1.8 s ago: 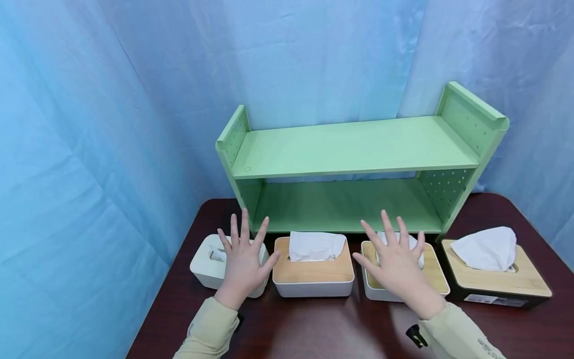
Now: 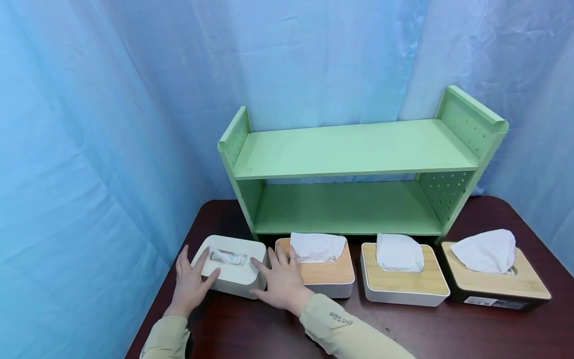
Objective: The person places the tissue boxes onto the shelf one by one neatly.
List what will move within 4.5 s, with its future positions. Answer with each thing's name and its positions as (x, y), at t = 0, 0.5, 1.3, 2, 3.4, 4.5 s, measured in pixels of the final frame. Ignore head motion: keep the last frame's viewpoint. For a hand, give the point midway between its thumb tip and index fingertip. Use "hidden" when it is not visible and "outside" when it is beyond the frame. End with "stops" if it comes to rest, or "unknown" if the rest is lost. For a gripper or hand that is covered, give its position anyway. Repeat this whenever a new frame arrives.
all-white tissue box: (231, 265) (230, 265) (226, 251) (254, 235) (307, 209) (306, 209)
left hand: (220, 258) (219, 260) (209, 256) (234, 250) (288, 216) (294, 241)
right hand: (256, 272) (253, 275) (246, 270) (284, 248) (335, 214) (335, 242)

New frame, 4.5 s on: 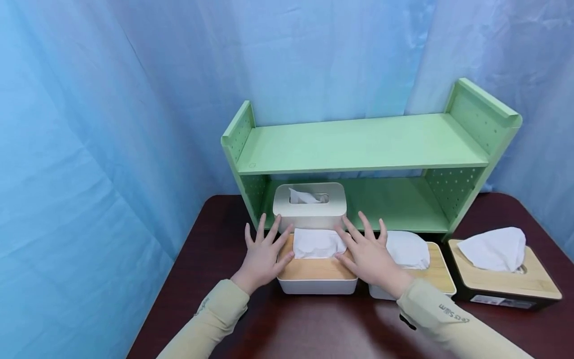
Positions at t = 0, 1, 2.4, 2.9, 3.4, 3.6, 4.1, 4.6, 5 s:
all-white tissue box: (310, 205) (303, 196) stops
left hand: (298, 237) (297, 221) (295, 232) (299, 255) (301, 262) (301, 262) (301, 263) (302, 265) (303, 260)
right hand: (339, 239) (322, 221) (346, 235) (344, 257) (336, 266) (336, 265) (336, 267) (336, 267) (344, 260)

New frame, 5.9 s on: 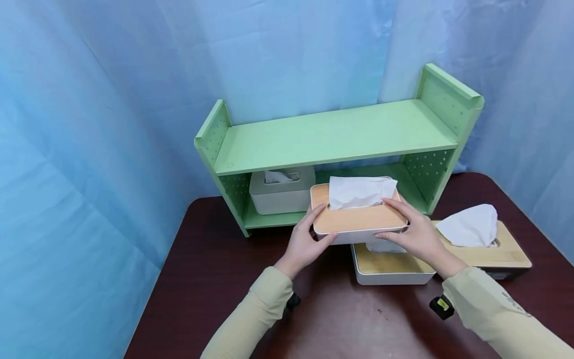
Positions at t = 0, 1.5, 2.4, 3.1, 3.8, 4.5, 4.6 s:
white tissue box with orange wooden lid: (359, 211) (368, 198) (368, 199) (366, 187) stops
left hand: (335, 217) (349, 199) (358, 233) unknown
right hand: (382, 216) (389, 198) (393, 228) (390, 212) (387, 207) (391, 218) (392, 221)

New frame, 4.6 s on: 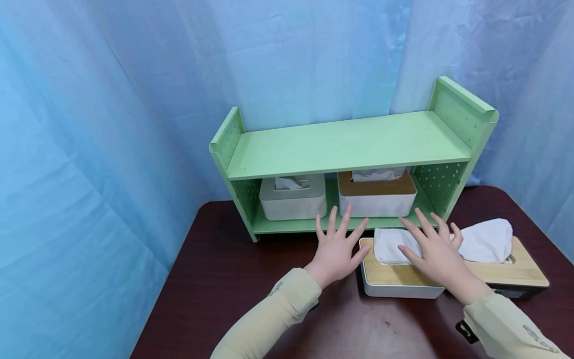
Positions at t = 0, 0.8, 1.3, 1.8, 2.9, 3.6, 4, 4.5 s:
white tissue box with yellow bamboo lid: (403, 266) (403, 266) (403, 266) (400, 266) (399, 266) (386, 255) (362, 253) (340, 250)
left hand: (372, 232) (358, 252) (362, 265) (378, 269) (382, 272) (366, 262) (342, 260) (320, 260)
right hand: (403, 231) (419, 249) (427, 265) (419, 271) (418, 275) (406, 265) (383, 264) (365, 263)

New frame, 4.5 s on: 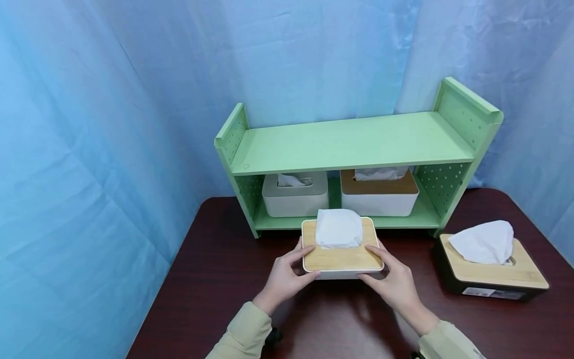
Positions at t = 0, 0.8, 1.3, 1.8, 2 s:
white tissue box with yellow bamboo lid: (342, 247) (312, 204) (305, 182) (298, 167) (294, 160)
left hand: (321, 257) (287, 228) (279, 204) (274, 185) (270, 172)
right hand: (366, 260) (343, 224) (335, 200) (326, 181) (324, 169)

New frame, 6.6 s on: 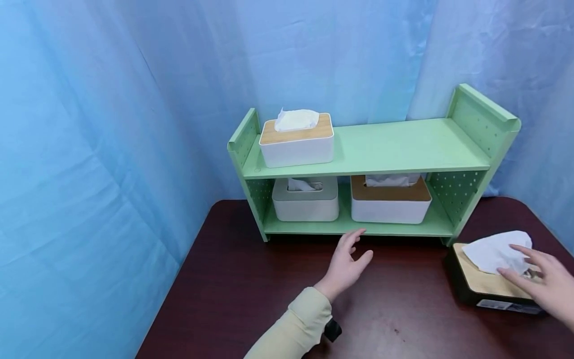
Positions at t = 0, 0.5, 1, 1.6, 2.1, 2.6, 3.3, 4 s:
black tissue box with wooden lid: (501, 276) (501, 275) (485, 274) (465, 272) (435, 271) (413, 269) (410, 270) (401, 261)
left hand: (373, 238) (387, 245) (397, 247) (401, 256) (406, 271) (396, 273) (388, 273) (379, 264)
right hand: (503, 253) (526, 267) unknown

